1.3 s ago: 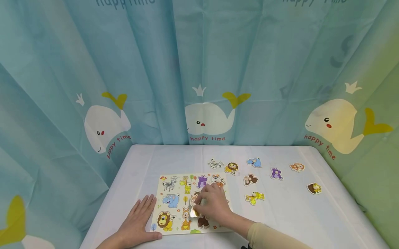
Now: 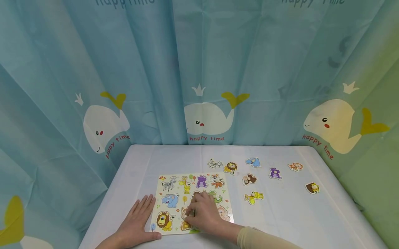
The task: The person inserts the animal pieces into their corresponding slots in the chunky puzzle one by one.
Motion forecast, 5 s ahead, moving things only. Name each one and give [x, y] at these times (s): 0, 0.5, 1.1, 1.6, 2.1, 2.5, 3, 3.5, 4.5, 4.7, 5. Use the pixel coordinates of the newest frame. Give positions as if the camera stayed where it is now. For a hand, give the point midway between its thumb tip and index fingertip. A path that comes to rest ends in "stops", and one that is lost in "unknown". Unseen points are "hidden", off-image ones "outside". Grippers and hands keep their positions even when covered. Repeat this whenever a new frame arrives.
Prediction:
right hand: [185, 220] [184, 221] [184, 220] [183, 220] [184, 220] [183, 221] [189, 209] [201, 200] [232, 185] [241, 181] [256, 173]

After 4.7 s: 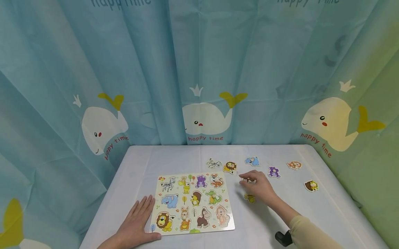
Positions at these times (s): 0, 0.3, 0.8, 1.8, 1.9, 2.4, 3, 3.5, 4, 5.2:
right hand: [240, 180] [255, 172] [271, 168] [276, 172] stops

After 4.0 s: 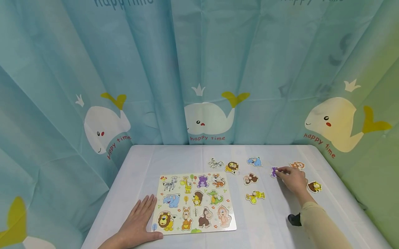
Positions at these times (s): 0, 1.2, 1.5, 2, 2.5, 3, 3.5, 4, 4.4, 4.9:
purple hippo puzzle piece: [276, 172] [276, 172] [275, 171] [268, 166] [256, 164] [246, 166] [234, 170] [225, 173] [218, 176] [211, 178]
right hand: [279, 173] [278, 173] [278, 171] [270, 166] [258, 166] [248, 167] [236, 171] [226, 173] [220, 175] [212, 178]

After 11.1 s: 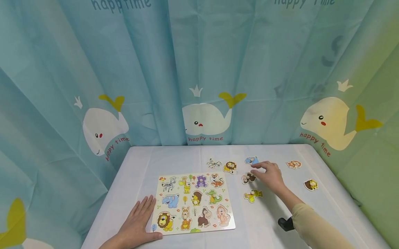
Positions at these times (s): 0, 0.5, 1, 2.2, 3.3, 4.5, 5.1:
brown gorilla puzzle piece: [249, 178] [249, 178] [249, 178] [249, 177] [248, 178] [240, 178] [232, 181]
right hand: [252, 170] [250, 177] [249, 178] [250, 178] [250, 178] [243, 177] [234, 181]

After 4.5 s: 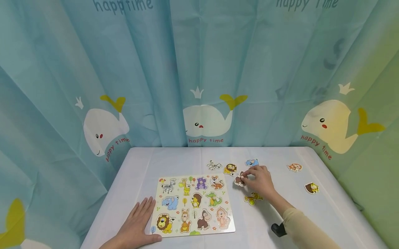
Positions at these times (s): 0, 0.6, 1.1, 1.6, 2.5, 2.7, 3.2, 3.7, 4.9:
brown gorilla puzzle piece: [241, 180] [232, 183] [225, 189] [221, 194] [215, 206] [213, 208] [209, 216] [205, 219] [203, 220]
right hand: [243, 179] [234, 183] [228, 189] [224, 193] [218, 205] [216, 207] [212, 214] [207, 218] [204, 221]

